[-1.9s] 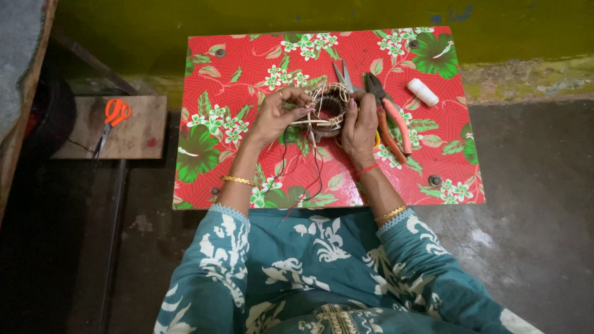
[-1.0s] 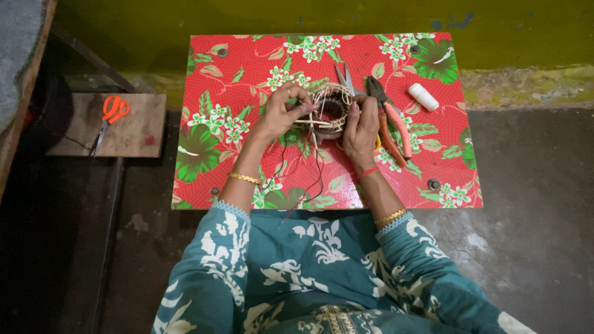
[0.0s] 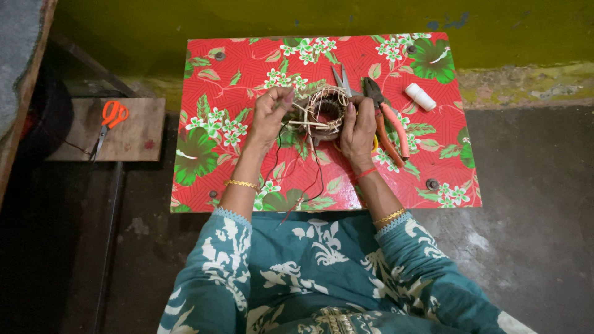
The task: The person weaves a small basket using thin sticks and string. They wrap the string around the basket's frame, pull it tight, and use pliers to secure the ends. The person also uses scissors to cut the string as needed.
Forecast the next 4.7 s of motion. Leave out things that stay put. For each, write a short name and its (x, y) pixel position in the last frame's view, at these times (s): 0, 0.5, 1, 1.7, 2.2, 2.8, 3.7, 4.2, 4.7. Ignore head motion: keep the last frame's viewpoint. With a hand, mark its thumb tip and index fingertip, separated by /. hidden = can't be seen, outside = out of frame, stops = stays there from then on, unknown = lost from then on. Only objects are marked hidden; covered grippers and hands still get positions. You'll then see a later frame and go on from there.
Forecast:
round basket-like wire coil frame: (327, 112) (324, 112) (322, 110) (323, 115) (322, 127) (327, 126) (331, 118) (331, 118) (321, 124)
length of white string: (298, 106) (308, 100) (300, 96) (309, 102) (304, 107) (309, 98) (298, 93) (310, 77) (298, 91)
left hand: (292, 96)/(294, 96) (308, 101)/(302, 102) (291, 89)/(290, 93) (306, 133)/(307, 116) (298, 132)/(297, 116) (301, 132)/(301, 120) (291, 120)/(292, 114) (315, 105)/(315, 101) (294, 82)/(292, 89)
right hand: (353, 104)/(351, 104) (337, 109)/(346, 98) (314, 115)/(325, 114) (313, 98)/(322, 106) (295, 99)/(309, 103) (314, 92)/(306, 83) (328, 31)/(288, 69) (351, 30)/(304, 53) (303, 116)/(304, 116)

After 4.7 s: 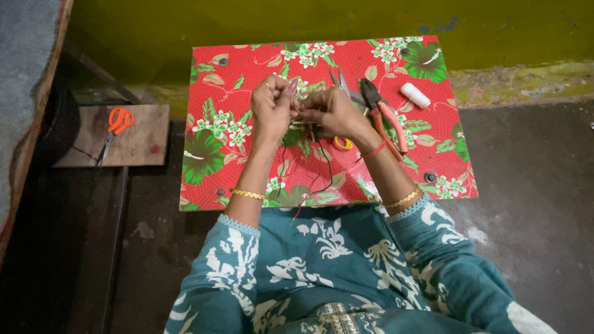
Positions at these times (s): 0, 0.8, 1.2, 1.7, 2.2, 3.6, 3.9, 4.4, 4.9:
round basket-like wire coil frame: (320, 124) (329, 120) (328, 114) (328, 114) (328, 114) (328, 114) (328, 114) (333, 112) (332, 110)
length of white string: (297, 93) (309, 97) (318, 99) (289, 112) (286, 117) (280, 123) (285, 115) (304, 118) (308, 116)
left hand: (293, 84)/(291, 91) (295, 97)/(310, 100) (287, 95)/(293, 102) (246, 88)/(253, 94) (244, 88)/(251, 91) (240, 94)/(244, 99) (254, 103)/(256, 103) (282, 117)/(282, 120) (282, 115)/(279, 119)
right hand: (302, 117)/(303, 117) (303, 80)/(307, 83) (344, 58)/(340, 63) (337, 90)/(340, 88) (388, 46)/(386, 50) (339, 80)/(336, 77) (349, 91)/(343, 81) (352, 93)/(348, 91) (370, 62)/(369, 59)

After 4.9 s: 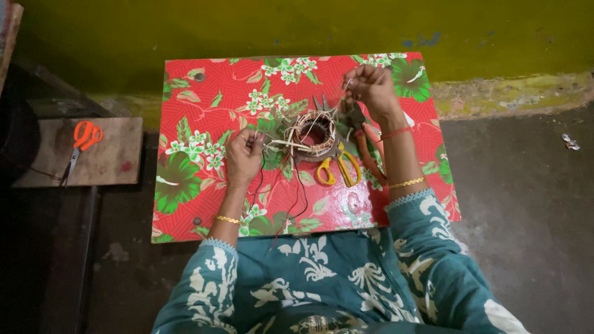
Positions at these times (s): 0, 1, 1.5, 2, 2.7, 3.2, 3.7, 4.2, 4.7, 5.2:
length of white string: (290, 136) (285, 138) (279, 137) (272, 136) (287, 128) (289, 128) (288, 129) (288, 131) (282, 133) (275, 133)
left hand: (263, 136)/(260, 140) (262, 136)/(260, 139) (257, 136)/(257, 135) (223, 119)/(225, 122) (269, 144)/(273, 136) (286, 145)/(285, 134) (288, 142)/(287, 136) (291, 144)/(288, 141) (281, 142)/(279, 144) (256, 134)/(255, 137)
right hand: (351, 82)/(350, 79) (338, 104)/(339, 105) (323, 78)/(323, 75) (360, 110)/(357, 86) (350, 120)/(356, 109) (346, 123)/(354, 112) (344, 123)/(352, 117) (343, 123)/(350, 119) (343, 123)/(346, 121) (342, 123)/(346, 123)

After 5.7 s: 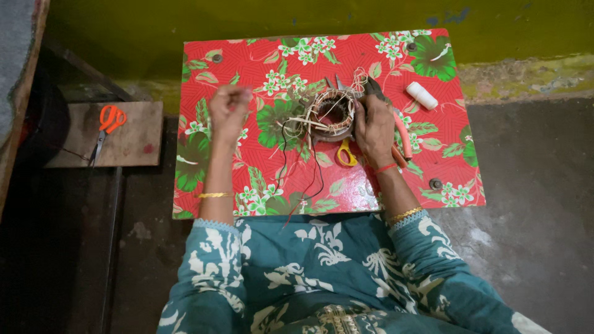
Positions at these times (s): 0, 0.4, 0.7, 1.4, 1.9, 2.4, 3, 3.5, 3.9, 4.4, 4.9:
round basket-like wire coil frame: (332, 114) (333, 112) (331, 113) (330, 113) (320, 116) (321, 115) (323, 116) stops
length of white string: (283, 103) (305, 103) (307, 105) (303, 99) (299, 102) (304, 97) (310, 94) (313, 97) (311, 97) (309, 100) (296, 96)
left hand: (249, 91)/(245, 90) (301, 101)/(300, 101) (308, 110)/(304, 110) (299, 98)/(297, 96) (299, 93)/(295, 90) (296, 95)/(293, 91) (302, 97)/(300, 102) (305, 105)/(303, 104) (297, 126)/(298, 114) (304, 130)/(307, 126) (273, 95)/(275, 98)
right hand: (357, 103)/(360, 105) (357, 103)/(362, 105) (355, 103)/(360, 105) (365, 95)/(372, 92) (310, 109)/(313, 103) (315, 95)/(319, 96) (320, 84)/(322, 88) (326, 78)/(324, 83) (329, 75)/(329, 81) (326, 76)/(327, 83) (328, 79)/(331, 76)

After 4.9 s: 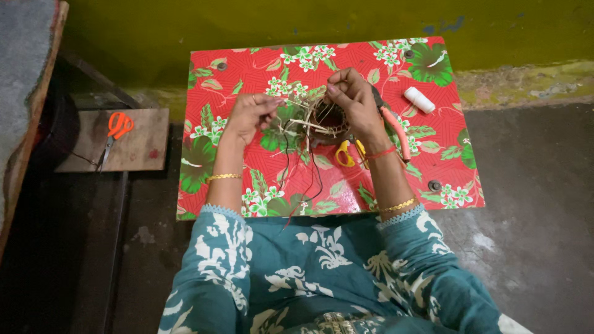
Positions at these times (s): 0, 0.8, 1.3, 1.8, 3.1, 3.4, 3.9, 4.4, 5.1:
round basket-like wire coil frame: (328, 120) (325, 122) (320, 129) stops
length of white string: (299, 103) (277, 105) (292, 97) (301, 91) (317, 72) (321, 76) (298, 68) (313, 96) (297, 110)
left hand: (277, 102)/(279, 105) (256, 73)/(254, 75) (268, 45)/(279, 44) (280, 69)/(295, 65) (304, 82)/(317, 84) (301, 88)/(306, 87) (283, 37)/(288, 43) (310, 108)/(312, 105) (277, 95)/(283, 101)
right hand: (330, 87)/(333, 84) (325, 101)/(324, 96) (308, 118)/(307, 112) (296, 99)/(304, 94) (310, 53)/(325, 59) (316, 57)/(321, 50) (300, 109)/(311, 110) (303, 78)/(313, 84) (340, 116)/(347, 108)

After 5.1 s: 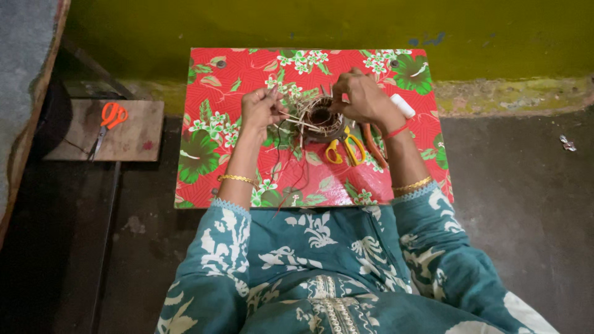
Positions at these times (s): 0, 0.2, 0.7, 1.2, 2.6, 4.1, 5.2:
length of white string: (293, 105) (291, 104) (287, 106) (278, 107) (309, 91) (291, 92) (305, 99)
left hand: (275, 90)/(280, 96) (272, 88)/(278, 95) (267, 84)/(273, 93) (255, 75)/(260, 84) (307, 102)/(306, 95) (287, 104)/(269, 96) (293, 123)/(290, 121)
right hand: (334, 112)/(341, 105) (329, 115)/(325, 107) (346, 83)/(355, 92) (411, 11)/(418, 20) (302, 44)/(306, 48) (312, 111)/(320, 107) (325, 97)/(329, 93)

